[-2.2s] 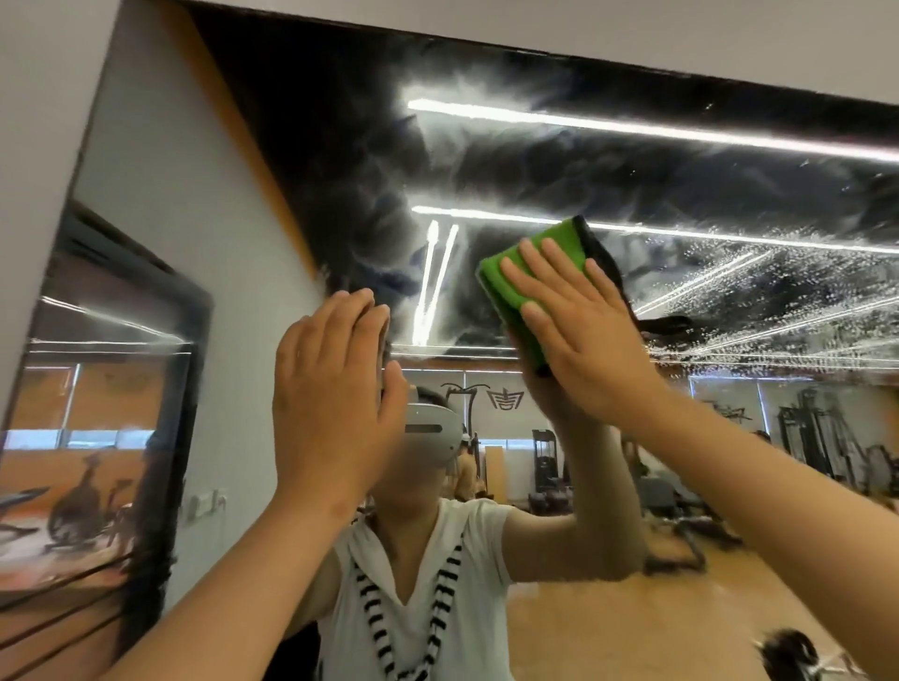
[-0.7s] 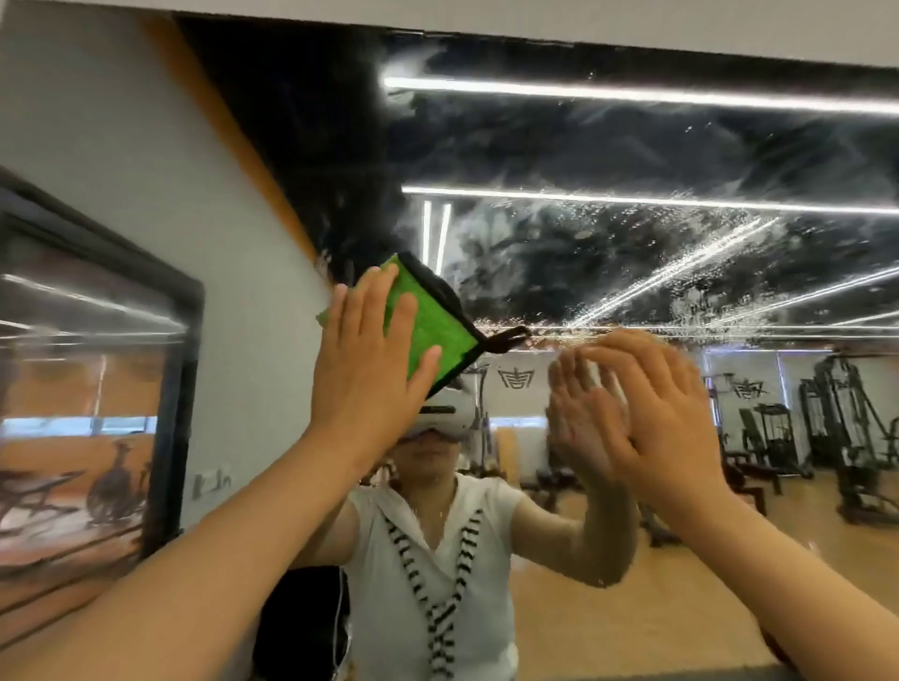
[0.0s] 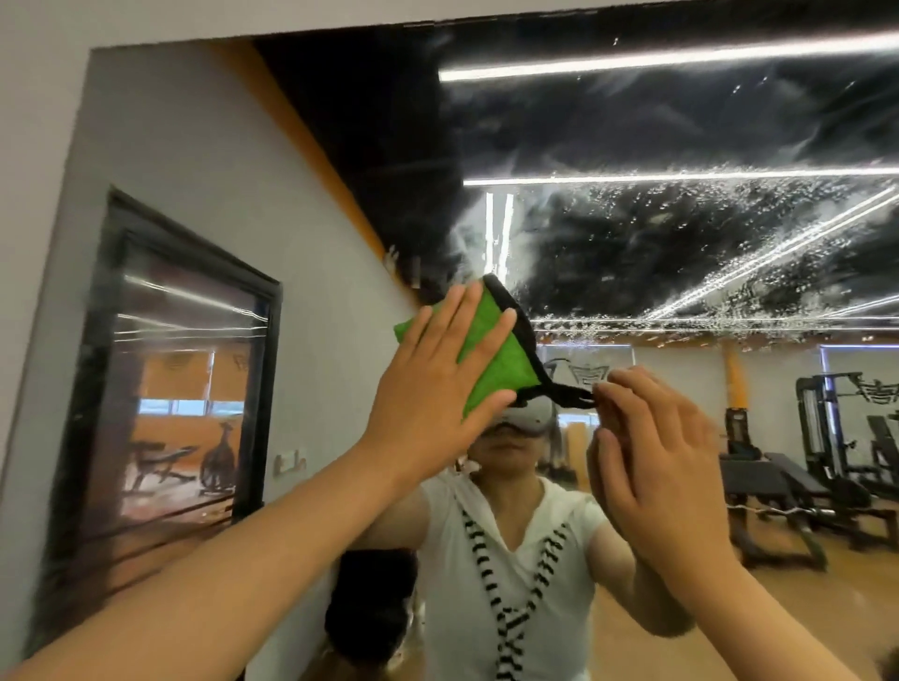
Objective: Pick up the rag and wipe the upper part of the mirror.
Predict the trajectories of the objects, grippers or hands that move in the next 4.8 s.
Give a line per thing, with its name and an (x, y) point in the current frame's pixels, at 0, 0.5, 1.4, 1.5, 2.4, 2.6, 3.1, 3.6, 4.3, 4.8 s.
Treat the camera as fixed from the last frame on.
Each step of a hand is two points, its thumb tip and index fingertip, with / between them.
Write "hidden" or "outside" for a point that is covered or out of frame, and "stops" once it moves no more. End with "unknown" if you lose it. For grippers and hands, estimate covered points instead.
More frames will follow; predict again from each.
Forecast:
green rag with black trim: (472, 344) (497, 269) (476, 224) (456, 199) (557, 211) (579, 232) (559, 126) (567, 102) (613, 106) (633, 81)
left hand: (512, 383)/(505, 307) (527, 307)/(527, 236) (508, 245)/(502, 186) (489, 212)/(475, 151) (603, 255)/(607, 176) (619, 273)/(628, 198) (597, 149)/(588, 85) (613, 116)/(589, 56) (654, 127)/(644, 63) (670, 93)/(666, 29)
right hand: (606, 426)/(606, 384) (608, 435)/(605, 383) (607, 432)/(605, 383) (607, 434)/(605, 384) (605, 436)/(602, 382) (608, 435)/(603, 380) (607, 436)/(601, 379) (606, 436)/(602, 378) (715, 404)/(710, 358) (713, 406)/(705, 355)

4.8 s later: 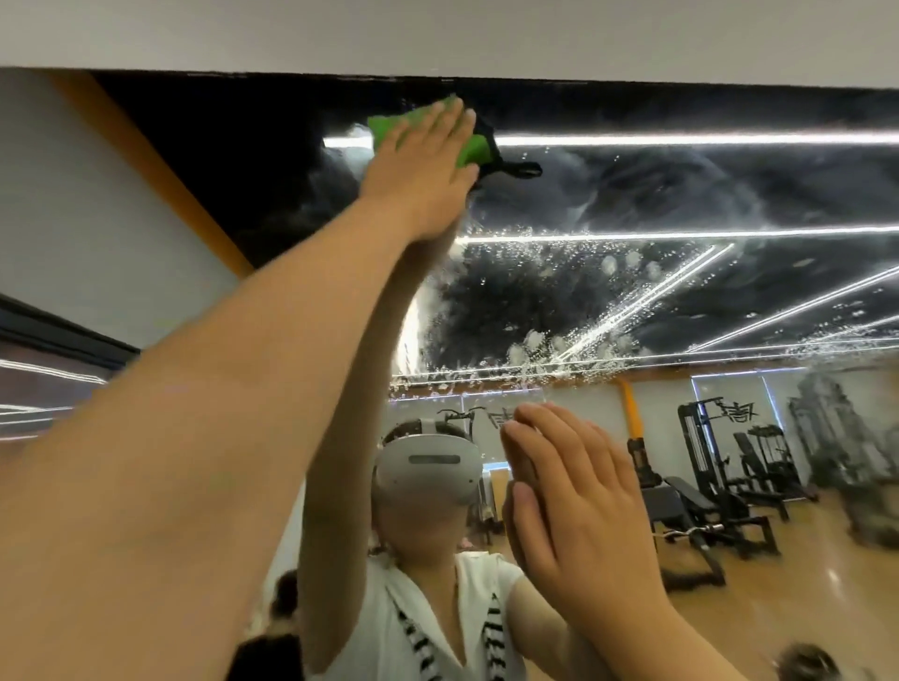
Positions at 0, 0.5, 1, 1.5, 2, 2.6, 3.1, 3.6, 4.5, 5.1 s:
green rag with black trim: (431, 143) (419, 118) (420, 99) (452, 97) (412, 113) (470, 226) (462, 287) (407, 312) (442, 384) (455, 389)
left hand: (464, 156)/(455, 98) (466, 132)/(439, 73) (476, 115)/(430, 54) (501, 109)/(465, 55) (455, 131)/(432, 75) (505, 246)/(510, 183) (495, 321)/(498, 254) (445, 349)/(448, 281) (434, 404)/(458, 321) (414, 387)/(375, 314)
right hand: (521, 475)/(510, 418) (516, 479)/(510, 418) (516, 479)/(509, 420) (516, 483)/(508, 422) (514, 479)/(506, 421) (520, 474)/(509, 423) (521, 475)/(513, 421) (521, 473)/(513, 420) (457, 398)/(452, 351) (419, 383)/(415, 344)

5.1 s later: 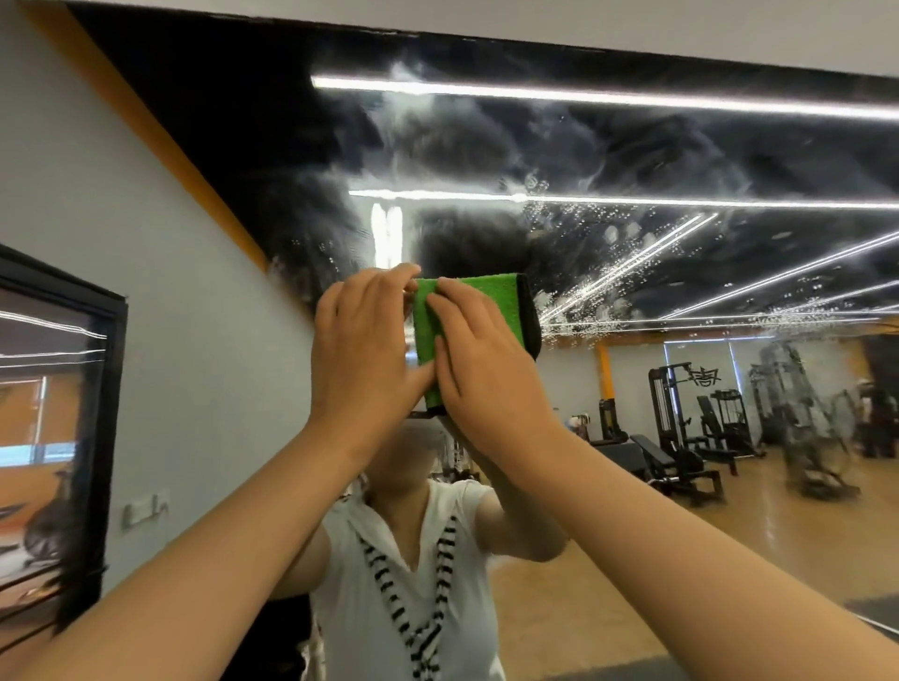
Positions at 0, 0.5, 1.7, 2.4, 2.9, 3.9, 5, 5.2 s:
green rag with black trim: (475, 340) (477, 341) (625, 337) (576, 329) (558, 353) (567, 350) (601, 304) (634, 260)
left hand: (438, 337)/(406, 271) (425, 344)/(411, 299) (427, 348)/(411, 309) (426, 350)/(410, 308) (425, 349)/(405, 308) (426, 348)/(406, 314) (492, 308)/(470, 276) (521, 319)/(494, 285)
right hand: (445, 333)/(439, 299) (436, 350)/(442, 292) (553, 345)/(589, 280) (559, 339)/(540, 290) (520, 353)/(511, 304) (533, 355)/(518, 311) (575, 324)/(551, 277) (597, 260)/(583, 214)

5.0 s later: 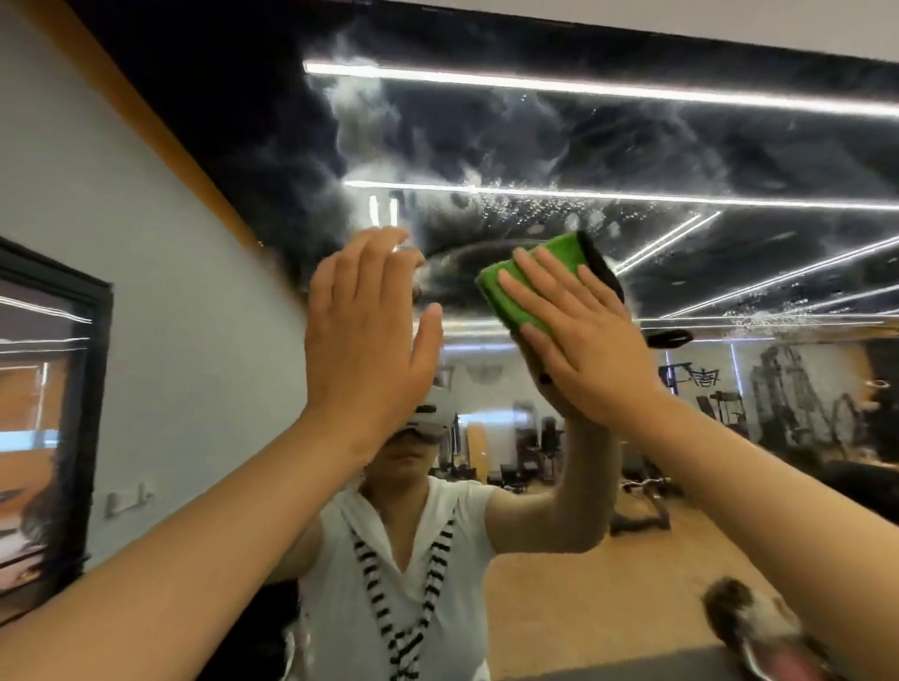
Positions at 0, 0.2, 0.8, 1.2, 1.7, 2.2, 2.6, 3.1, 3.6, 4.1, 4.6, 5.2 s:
green rag with black trim: (553, 298) (592, 251) (554, 231) (524, 219) (569, 167) (550, 134) (531, 106) (473, 65) (490, 47) (614, 65) (580, 56) (598, 147)
left hand: (428, 299)/(409, 264) (465, 312)/(440, 275) (460, 307)/(421, 266) (457, 307)/(424, 269) (455, 309)/(428, 266) (470, 308)/(434, 239) (468, 307)/(431, 248) (471, 298)/(432, 252) (470, 297)/(431, 259) (469, 304)/(429, 261) (465, 312)/(428, 257) (461, 314)/(428, 257)
right hand: (524, 318)/(502, 267) (550, 250)/(540, 201) (520, 251)/(487, 210) (488, 240)/(460, 200) (533, 163)/(521, 119) (505, 130)/(507, 79) (489, 103)/(482, 53) (436, 64)/(424, 19) (464, 44)/(442, 6) (583, 52)/(582, 11) (545, 43)/(533, 8) (573, 160)/(545, 119)

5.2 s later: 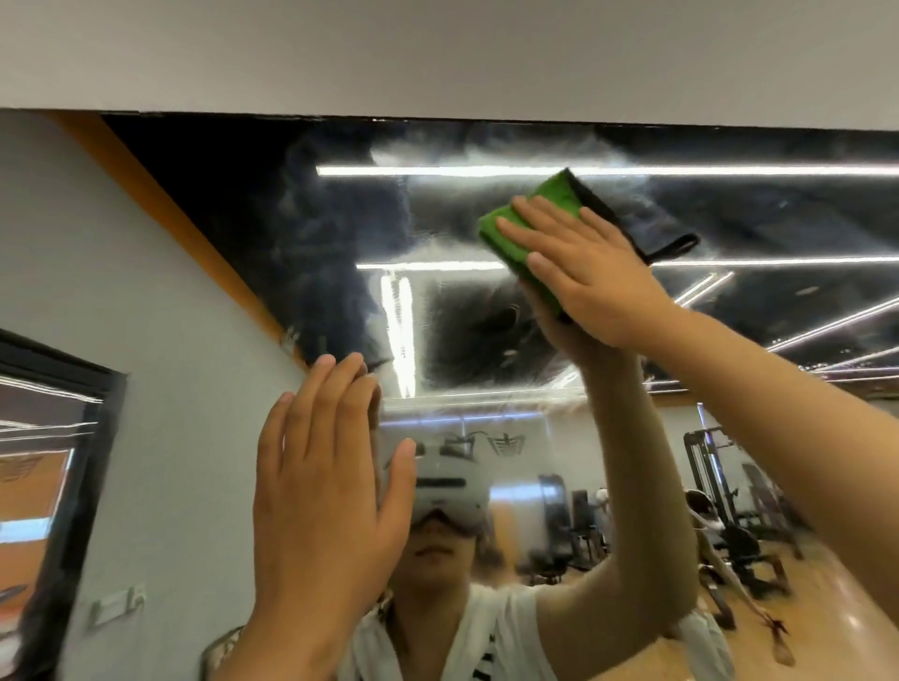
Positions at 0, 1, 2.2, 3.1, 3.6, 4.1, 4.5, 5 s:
green rag with black trim: (559, 239) (584, 363) (456, 350) (691, 410) (848, 402) (759, 342) (738, 313) (696, 320)
left hand: (404, 439)/(368, 370) (395, 433)/(366, 379) (365, 428)/(332, 365) (611, 452)/(578, 379) (666, 449)/(612, 373) (654, 450)/(609, 371) (640, 451)/(604, 374) (650, 454)/(603, 376)
right hand: (532, 253)/(500, 213) (546, 389)/(522, 333) (408, 377)/(393, 324) (665, 444)/(629, 383) (798, 458)/(765, 372) (722, 350)/(687, 296) (697, 316)/(672, 265) (659, 322)/(638, 276)

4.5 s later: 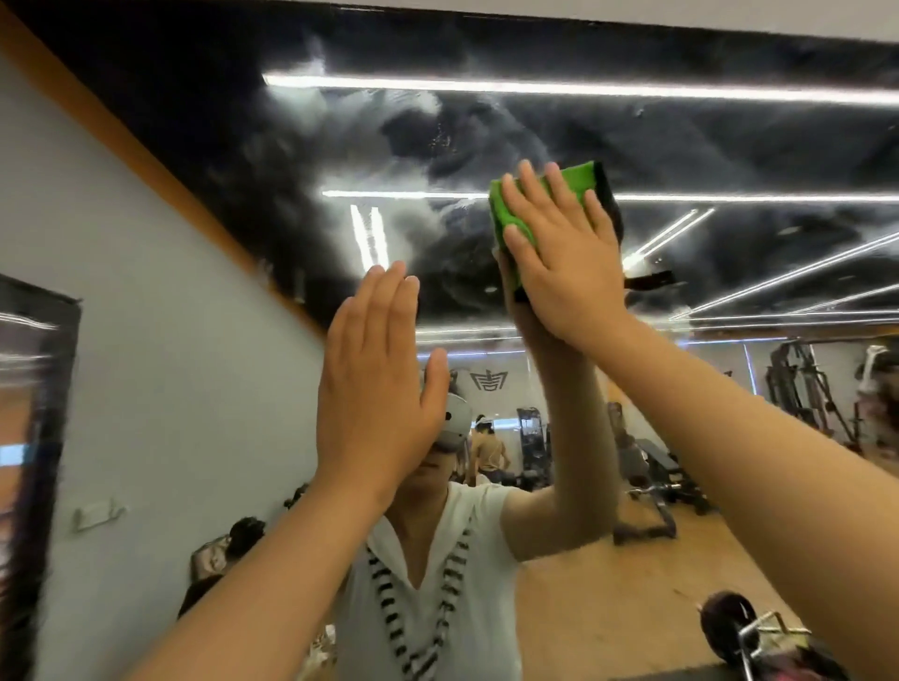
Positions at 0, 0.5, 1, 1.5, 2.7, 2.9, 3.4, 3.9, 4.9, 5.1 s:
green rag with black trim: (555, 222) (514, 228) (452, 223) (456, 176) (464, 47) (450, 54) (569, 50) (618, 53) (555, 158) (645, 140)
left hand: (436, 348)/(406, 276) (438, 349)/(406, 278) (435, 353)/(405, 279) (438, 358)/(411, 283) (446, 363)/(421, 292) (445, 364)/(419, 292) (447, 361)/(419, 294) (478, 342)/(443, 270) (537, 297)/(497, 232) (539, 294)/(498, 232)
right hand: (510, 223)/(503, 173) (472, 229)/(467, 183) (411, 259)/(386, 215) (424, 209)/(399, 163) (420, 41)/outside (419, 62)/(406, 17) (538, 50)/(539, 5) (582, 40)/outside (523, 188)/(495, 141) (613, 150)/(596, 108)

